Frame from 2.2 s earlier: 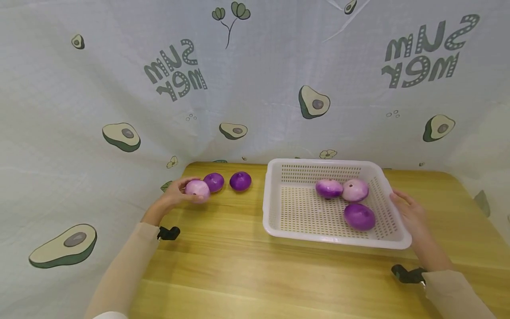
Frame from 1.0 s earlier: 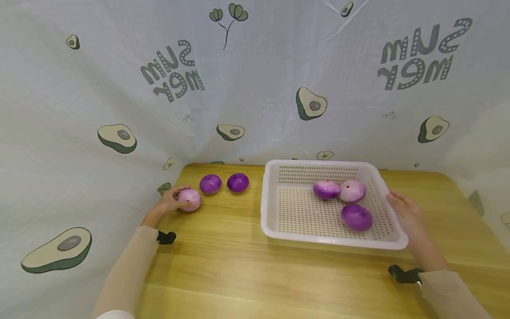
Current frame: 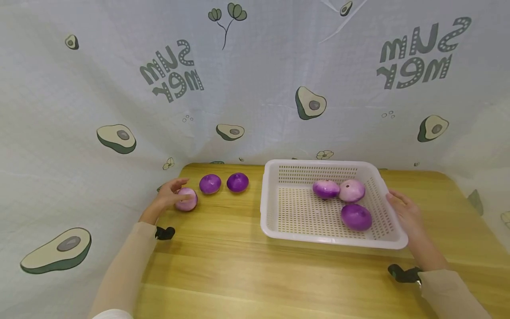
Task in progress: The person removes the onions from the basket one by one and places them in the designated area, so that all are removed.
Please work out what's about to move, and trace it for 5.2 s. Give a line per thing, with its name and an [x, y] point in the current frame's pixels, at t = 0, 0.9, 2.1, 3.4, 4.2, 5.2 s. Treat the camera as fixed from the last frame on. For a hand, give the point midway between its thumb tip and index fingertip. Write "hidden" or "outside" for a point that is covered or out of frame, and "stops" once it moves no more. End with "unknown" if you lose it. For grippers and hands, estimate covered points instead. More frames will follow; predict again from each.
left hand: [198, 188] [222, 170] [292, 168] [334, 177] [340, 185] [341, 192]

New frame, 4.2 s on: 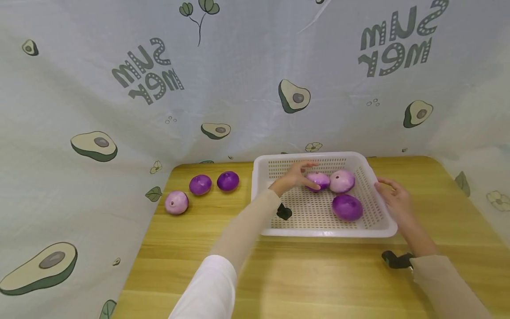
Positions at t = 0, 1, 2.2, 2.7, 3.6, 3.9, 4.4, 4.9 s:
two-tone purple and white onion: [318, 182] [319, 181] [319, 173] [312, 172] [280, 175] [266, 176] [245, 179] [227, 195]
left hand: [330, 177] [331, 184] [333, 173] [325, 171] [292, 174] [278, 174] [257, 180] [238, 193]

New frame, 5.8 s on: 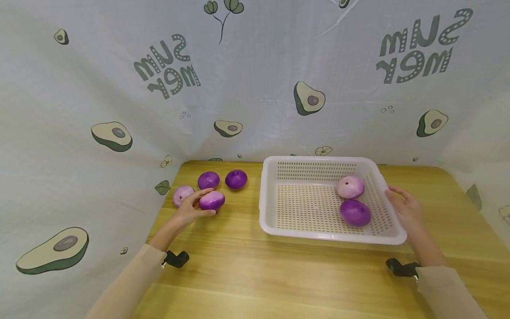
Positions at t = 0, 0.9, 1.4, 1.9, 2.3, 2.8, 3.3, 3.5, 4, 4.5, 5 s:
left hand: [222, 200] [218, 209] [218, 210] [219, 212] [219, 209] [223, 195] [245, 178] [254, 173] [283, 169] [311, 167] [338, 176]

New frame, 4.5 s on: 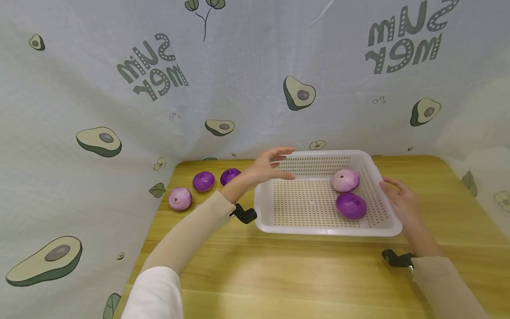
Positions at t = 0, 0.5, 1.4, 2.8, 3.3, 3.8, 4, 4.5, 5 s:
large dark purple onion: [351, 206] [351, 206] [351, 206] [352, 206] [352, 207] [351, 200] [348, 195] [332, 178] [303, 169]
left hand: [304, 163] [332, 170] [361, 192] [367, 208] [368, 209] [367, 202] [364, 196] [347, 179] [316, 169]

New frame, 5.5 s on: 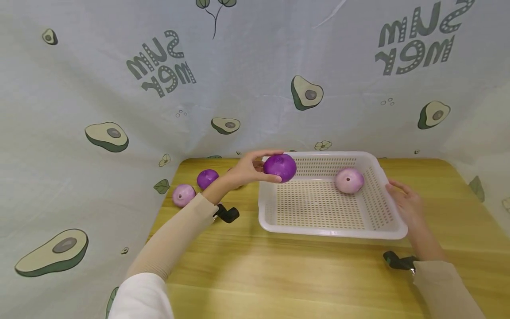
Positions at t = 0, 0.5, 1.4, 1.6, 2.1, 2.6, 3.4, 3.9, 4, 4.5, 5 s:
large dark purple onion: [280, 167] [255, 170] [240, 192] [241, 195] [241, 200] stops
left hand: [292, 166] [266, 168] [251, 190] [251, 193] [252, 197] [252, 200] [250, 199] [250, 195] [249, 193] [252, 182] [262, 167]

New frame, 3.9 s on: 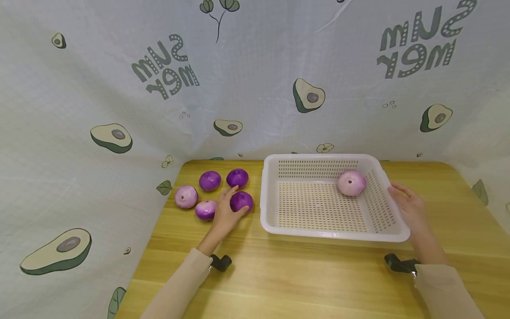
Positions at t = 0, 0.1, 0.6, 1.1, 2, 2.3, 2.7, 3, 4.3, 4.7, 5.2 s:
left hand: [252, 197] [251, 194] [254, 184] [264, 169] [320, 157] [336, 165] [349, 175] [355, 176] [370, 188] [367, 181] [360, 173]

